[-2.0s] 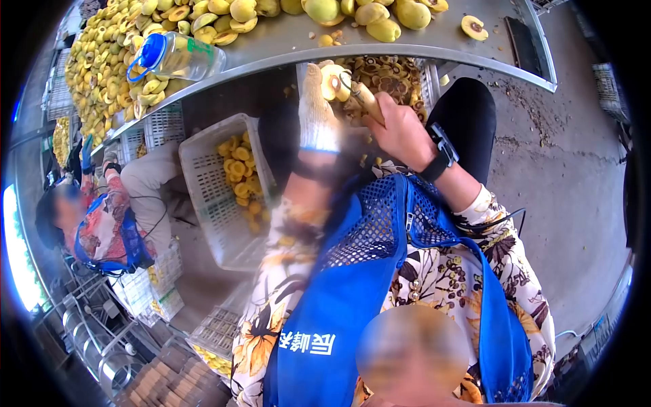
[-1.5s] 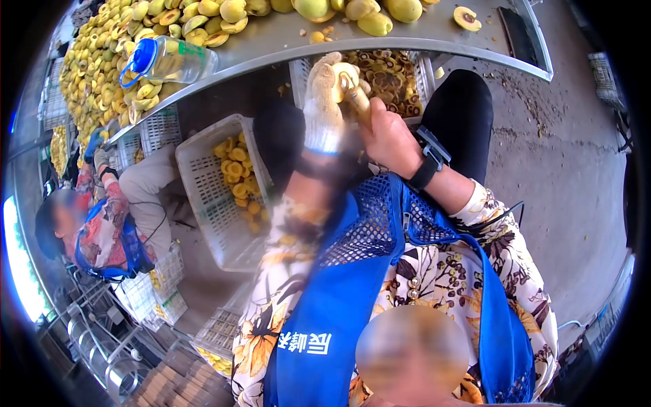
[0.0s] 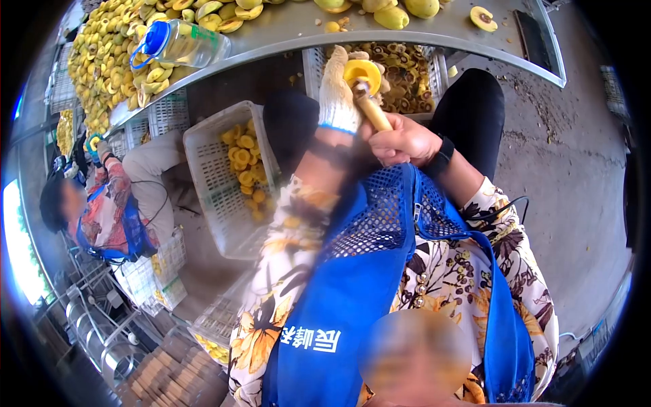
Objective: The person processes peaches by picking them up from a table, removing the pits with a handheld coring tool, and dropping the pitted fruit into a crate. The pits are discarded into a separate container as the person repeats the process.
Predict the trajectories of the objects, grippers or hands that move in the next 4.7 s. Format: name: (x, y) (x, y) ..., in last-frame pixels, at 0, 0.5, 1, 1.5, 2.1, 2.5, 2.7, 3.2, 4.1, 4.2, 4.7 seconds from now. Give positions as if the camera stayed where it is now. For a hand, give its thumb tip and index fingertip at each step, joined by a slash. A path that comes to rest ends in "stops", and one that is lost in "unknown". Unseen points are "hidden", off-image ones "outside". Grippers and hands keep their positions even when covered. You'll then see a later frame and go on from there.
wooden-handled coring tool: (370, 108) (377, 108) (396, 93) (364, 76) (368, 90) (361, 101) (362, 104) (387, 89) (397, 34) (381, 38) (368, 82)
yellow peach half: (330, 2) (330, 2) outside (331, 61) (354, 73) (354, 76) (364, 81) (248, 99) hidden hidden hidden
yellow peach half: hidden hidden hidden (337, 0) (337, 0) (337, 0) (337, 0) (337, 0) (360, 46) (350, 61) (349, 69)
left hand: (337, 49)/(363, 60) (242, 91)/(230, 92) (337, 2)/outside (293, 50)/(322, 43) (347, 45)/(358, 60) (338, 54)/(345, 56) (351, 56)/(361, 62) (226, 83)/(238, 85) (350, 41)/(345, 32) (328, 42)/(359, 48) (322, 51)/(339, 51)
right hand: (373, 145)/(367, 136) (377, 127)/(387, 117) (393, 110)/(401, 106) (367, 98)/(376, 85) (373, 112)/(382, 105) (363, 125)/(365, 125) (360, 135)/(363, 131) (385, 118)/(378, 115) (374, 55)/(378, 40) (364, 59)/(363, 50) (373, 105)/(384, 95)

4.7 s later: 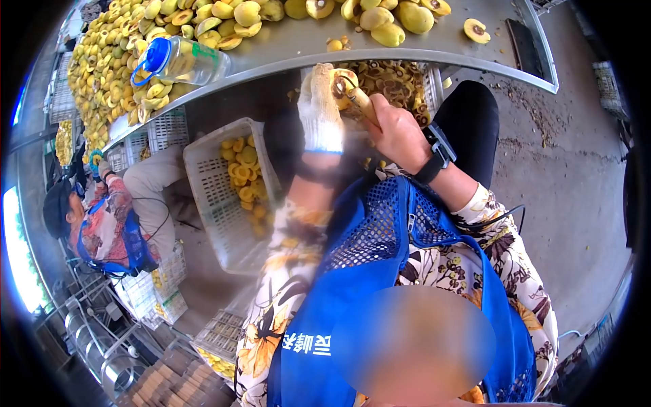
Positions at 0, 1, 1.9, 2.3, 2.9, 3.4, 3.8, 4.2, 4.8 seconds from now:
wooden-handled coring tool: (360, 100) (356, 115) (366, 103) (375, 106) (395, 65) (381, 92) (378, 100) (373, 111) (362, 120)
yellow peach half: (343, 86) (348, 93) (267, 102) hidden hidden hidden hidden hidden hidden
yellow peach half: (375, 18) (375, 18) (375, 18) (375, 18) (371, 65) (352, 88) (362, 84) (359, 94) (357, 98)
left hand: (316, 70)/(333, 70) (330, 72)/(340, 73) (248, 89)/(269, 87) (353, 26)/(339, 12) (352, 59)/(358, 51) (330, 75)/(347, 69) (350, 77)/(356, 66) (349, 67)/(361, 74) (342, 71)/(354, 81)
right hand: (365, 122)/(375, 112) (356, 140)/(356, 131) (364, 134)/(356, 124) (370, 122)/(380, 119) (382, 80)/(386, 69) (381, 112)/(391, 100) (378, 123)/(391, 116) (375, 131)/(382, 123) (361, 137)/(369, 135)

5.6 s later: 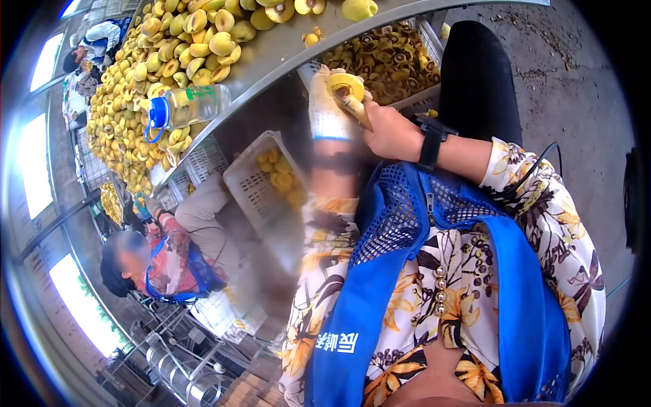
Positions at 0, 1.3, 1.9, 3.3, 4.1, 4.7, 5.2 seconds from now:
wooden-handled coring tool: (354, 107) (350, 114) (353, 120) (360, 109) (358, 39) (358, 90) (351, 102)
yellow peach half: (346, 89) (340, 96) (342, 97) (268, 149) hidden hidden hidden
yellow peach half: (310, 4) (310, 4) (310, 4) (310, 4) (327, 50) (339, 78) (342, 82)
left hand: (323, 68)/(341, 71) (309, 76)/(325, 81) (311, 78)/(326, 80) (251, 135)/(259, 137) (309, 52)/(305, 38) (304, 79)/(315, 66) (310, 74)/(325, 67)
right hand: (366, 125)/(366, 112) (366, 137)/(365, 122) (361, 133)/(362, 126) (366, 134)/(365, 127) (343, 58)/(345, 42) (369, 112)/(373, 92) (367, 123)/(374, 114)

